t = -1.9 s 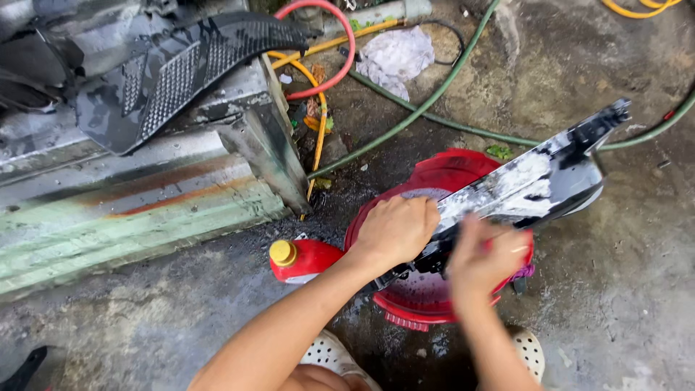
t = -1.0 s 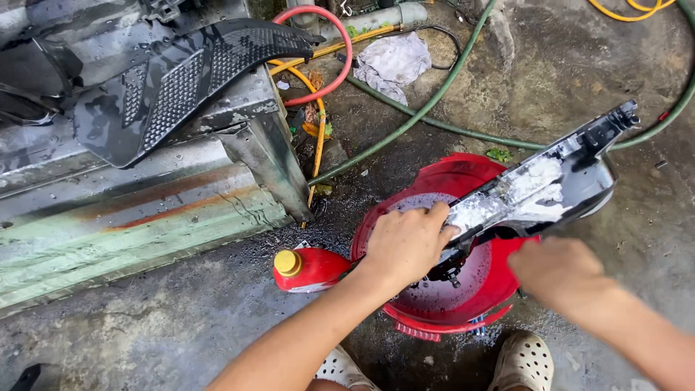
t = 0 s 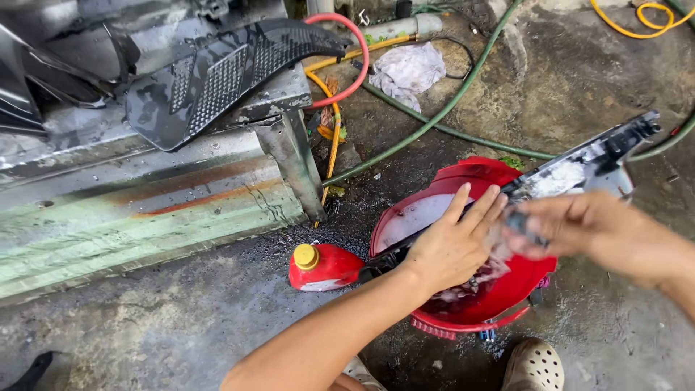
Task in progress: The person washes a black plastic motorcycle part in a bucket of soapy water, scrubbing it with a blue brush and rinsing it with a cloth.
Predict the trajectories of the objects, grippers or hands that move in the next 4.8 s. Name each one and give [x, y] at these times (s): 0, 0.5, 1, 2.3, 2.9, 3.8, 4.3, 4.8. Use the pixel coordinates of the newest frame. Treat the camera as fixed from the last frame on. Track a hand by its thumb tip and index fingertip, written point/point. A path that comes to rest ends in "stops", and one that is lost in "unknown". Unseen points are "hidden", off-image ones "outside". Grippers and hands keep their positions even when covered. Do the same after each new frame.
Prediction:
long black plastic motorcycle panel: [527, 198] [523, 214] [528, 208] [550, 208] [553, 203] [539, 203] stops
blue utility knife: [488, 335] [488, 335] [488, 335] [488, 335] [657, 254] [580, 233] [589, 229] [599, 233]
small dark scouring pad: [523, 227] [536, 170] [561, 167] hidden hidden hidden hidden hidden
left hand: [484, 254]/[498, 223] [495, 237]/[520, 181] [505, 204]/[504, 193] [482, 185]/[479, 180] [527, 182]/[492, 180] [535, 220]/[484, 214] [538, 219]/[481, 214] [547, 221]/[481, 212]
right hand: [534, 231]/[506, 216] [546, 176]/[530, 161] [548, 169]/[547, 159] [480, 316]/[491, 314] [628, 251]/[633, 246] [536, 253]/[536, 219] [538, 250]/[534, 219] [544, 252]/[538, 221]

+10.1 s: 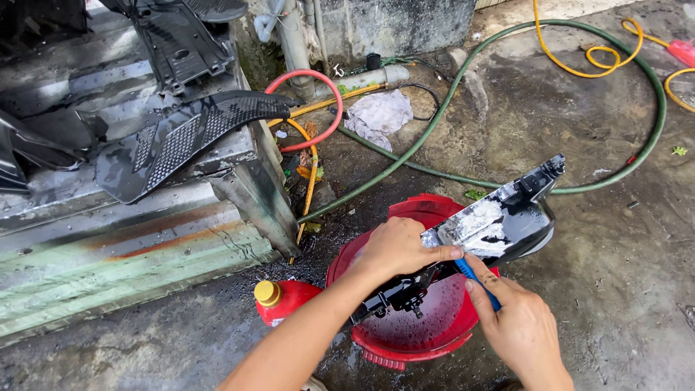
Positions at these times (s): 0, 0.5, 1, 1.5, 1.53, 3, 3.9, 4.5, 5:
left hand: [462, 252]/[415, 249] [467, 243]/[413, 248] [450, 266]/[414, 255] [454, 263]/[411, 254] [454, 264]/[410, 255] [455, 269]/[409, 247] stops

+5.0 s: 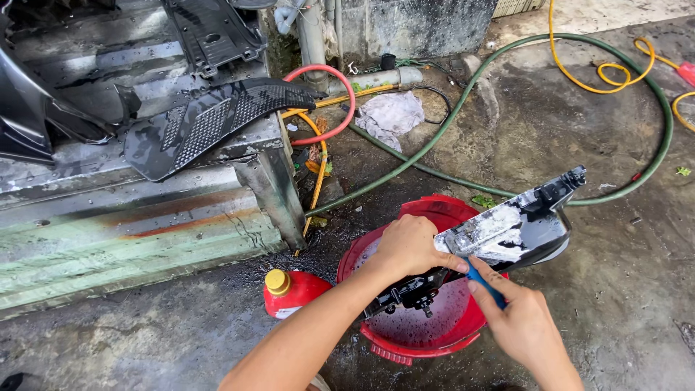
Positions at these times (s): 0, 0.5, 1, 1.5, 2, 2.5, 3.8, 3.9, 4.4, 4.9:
blue utility knife: [478, 277] [481, 274] [482, 276] [479, 278] [483, 282] [488, 278] [492, 249] [491, 247] [508, 226] [506, 257]
left hand: [470, 270]/[425, 250] [474, 268]/[422, 244] [476, 271]/[424, 247] [472, 271]/[424, 246] [472, 272]/[429, 244] [475, 269]/[427, 242] [474, 249]/[426, 245] [475, 249]/[428, 240] [483, 262]/[430, 246] [480, 262]/[430, 249]
right hand: [474, 288]/[473, 260] [478, 285]/[474, 261] [477, 288]/[482, 257] [473, 290]/[477, 255] [478, 295]/[483, 258] [481, 290]/[483, 256] [501, 271]/[490, 241] [503, 270]/[490, 238] [523, 258]/[510, 217] [535, 281]/[495, 248]

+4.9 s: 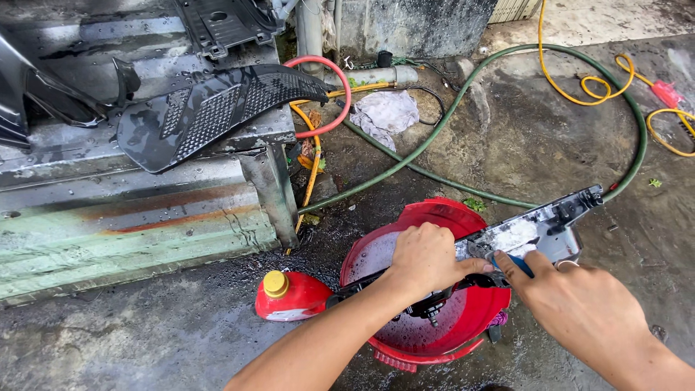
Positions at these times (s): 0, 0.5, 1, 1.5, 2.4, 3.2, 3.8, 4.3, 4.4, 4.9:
blue utility knife: [517, 264] [504, 261] [530, 241] [516, 245] [518, 260] [518, 284] [535, 267] [539, 244] [539, 242] [550, 245]
left hand: [495, 269]/[440, 253] [491, 267]/[441, 258] [491, 265]/[443, 249] [494, 271]/[441, 250] [496, 250]/[439, 255] [485, 273]/[439, 255] [470, 269]/[430, 258] [470, 230]/[448, 252] [469, 229]/[447, 252] [467, 224]/[450, 241]
right hand: [546, 289]/[506, 254] [524, 284]/[498, 253] [552, 268]/[520, 229] [523, 274]/[515, 235] [520, 274]/[511, 244] [517, 297]/[507, 264] [540, 291]/[534, 249] [572, 251]/[530, 223] [569, 245]/[528, 225] [566, 245]/[532, 229]

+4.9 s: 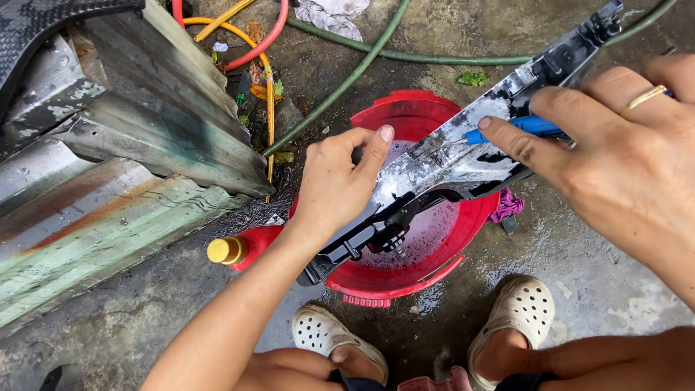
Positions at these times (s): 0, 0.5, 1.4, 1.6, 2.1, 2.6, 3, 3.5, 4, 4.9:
blue utility knife: [508, 130] [504, 140] [510, 129] [504, 135] [510, 125] [527, 113] [502, 129] [504, 124] [531, 139] [483, 59]
left hand: [388, 133]/[386, 156] [372, 121]/[373, 154] [360, 163]/[335, 200] [362, 166]/[338, 197] [342, 155]/[334, 200] [339, 148]/[344, 195] [345, 154]/[336, 192] [350, 158]/[334, 195] [401, 192]/[375, 154] [382, 146]/[385, 154]
right hand: [532, 124]/[478, 113] [517, 141]/[476, 124] [551, 125]/[488, 123] [526, 130]/[477, 129] [513, 123]/[495, 123] [591, 111]/[509, 93] [517, 124]/[480, 122] [529, 127]/[501, 103] [558, 168]/[518, 121] outside/[502, 23]

